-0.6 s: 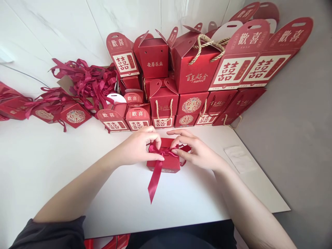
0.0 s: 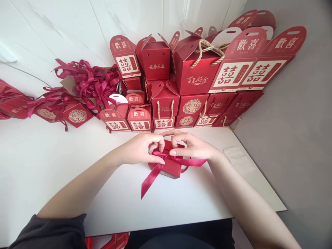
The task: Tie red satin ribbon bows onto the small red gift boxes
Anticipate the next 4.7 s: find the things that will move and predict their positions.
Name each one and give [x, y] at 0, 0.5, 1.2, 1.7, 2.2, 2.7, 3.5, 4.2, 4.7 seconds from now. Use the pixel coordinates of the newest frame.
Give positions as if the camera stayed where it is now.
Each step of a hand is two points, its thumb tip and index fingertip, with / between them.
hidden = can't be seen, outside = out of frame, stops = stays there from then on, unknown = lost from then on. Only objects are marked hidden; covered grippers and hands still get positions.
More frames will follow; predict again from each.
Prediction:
small red gift box with satin ribbon bow: [167, 160] [167, 161] [168, 160] [168, 159] [167, 156] [167, 156] [168, 152] stops
left hand: [165, 163]/[159, 153] [165, 166]/[156, 157] [165, 161]/[155, 159] [166, 165]/[149, 155] [164, 164]/[147, 151] [164, 162]/[147, 151] [162, 148]/[152, 157] [160, 145]/[150, 154] [164, 145]/[152, 154]
right hand: [170, 153]/[182, 155] [173, 152]/[178, 159] [175, 149]/[182, 159] [174, 148]/[180, 157] [175, 142]/[180, 154] [175, 138]/[175, 150] [178, 144]/[185, 164] [189, 142]/[190, 141] [178, 148]/[184, 159]

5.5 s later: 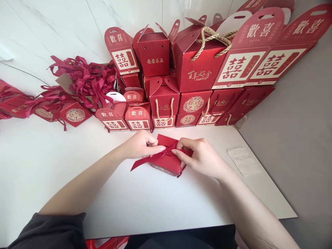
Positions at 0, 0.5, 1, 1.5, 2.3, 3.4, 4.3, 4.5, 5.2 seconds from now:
left hand: [164, 148]/[146, 153] [165, 145]/[148, 153] [162, 165]/[160, 157] [163, 168]/[160, 158] [162, 168]/[156, 158] [164, 149]/[151, 152] [163, 151]/[153, 149] [164, 144]/[159, 127] [163, 145]/[153, 155]
right hand: [174, 152]/[181, 157] [176, 151]/[185, 164] [187, 167]/[196, 175] [182, 146]/[181, 146] [178, 149]/[184, 157] [180, 147]/[186, 157] [179, 147]/[186, 154] [178, 144]/[182, 152] [177, 143]/[181, 152]

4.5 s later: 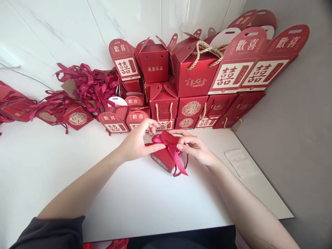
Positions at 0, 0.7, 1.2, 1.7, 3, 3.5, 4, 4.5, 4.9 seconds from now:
left hand: [164, 146]/[160, 130] [163, 147]/[154, 156] [150, 174]/[136, 176] [163, 152]/[160, 154] [162, 153]/[155, 153] [150, 152]/[143, 169] [153, 159]/[155, 168] [153, 164]/[156, 170] [154, 165]/[157, 171]
right hand: [178, 145]/[181, 154] [176, 145]/[180, 154] [176, 142]/[183, 152] [176, 143]/[180, 154] [177, 140]/[179, 153] [172, 147]/[174, 154] [171, 145]/[177, 154] [176, 141]/[179, 149] [174, 146]/[177, 151]

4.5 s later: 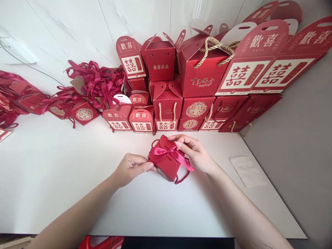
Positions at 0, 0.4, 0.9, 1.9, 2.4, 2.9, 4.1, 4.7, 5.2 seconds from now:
right hand: [177, 143]/[180, 151] [175, 148]/[178, 153] [178, 145]/[179, 152] [181, 138]/[178, 149] [180, 139]/[180, 151] [181, 140]/[180, 143] [180, 162]/[182, 144] [180, 152]/[178, 129] [178, 144]/[179, 149]

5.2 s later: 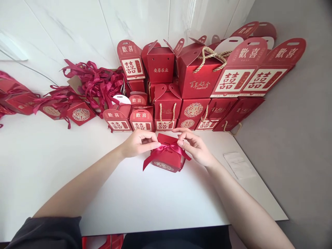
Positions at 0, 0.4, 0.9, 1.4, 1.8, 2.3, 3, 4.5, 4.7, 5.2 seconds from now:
small red gift box with satin ribbon bow: [168, 154] [166, 156] [166, 159] [164, 159] [162, 158] [162, 153] [163, 148] [160, 153] stops
left hand: [161, 144]/[158, 149] [162, 157]/[150, 152] [162, 159]/[147, 155] [158, 153]/[147, 158] [157, 148]/[145, 154] [154, 143]/[144, 150] [157, 140]/[147, 149] [161, 147]/[142, 146] stops
right hand: [179, 141]/[179, 146] [177, 146]/[178, 150] [175, 148]/[182, 157] [177, 149]/[180, 158] [177, 149]/[180, 159] [178, 146]/[180, 154] [152, 175]/[152, 169] [173, 152]/[183, 163] [172, 157]/[178, 168] [177, 167]/[185, 180]

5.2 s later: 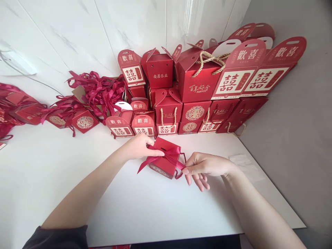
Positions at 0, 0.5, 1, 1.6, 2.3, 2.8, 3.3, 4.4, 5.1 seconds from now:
small red gift box with satin ribbon bow: [164, 158] [165, 163] [164, 165] [165, 164] [167, 164] [168, 165] [167, 165] [148, 181] [47, 139]
left hand: [164, 154]/[145, 151] [162, 166]/[151, 160] [162, 168]/[152, 160] [163, 169]/[149, 162] [164, 168]/[151, 162] [168, 156]/[150, 157] [166, 160]/[147, 156] [152, 199]/[148, 151] [48, 141]/outside
right hand: [181, 173]/[190, 186] [188, 149]/[186, 155] [173, 154]/[173, 162] [177, 156]/[183, 163] [175, 150]/[182, 161] [181, 164]/[191, 179] [184, 189]/[185, 189] [183, 164]/[179, 163] [182, 164]/[178, 162]

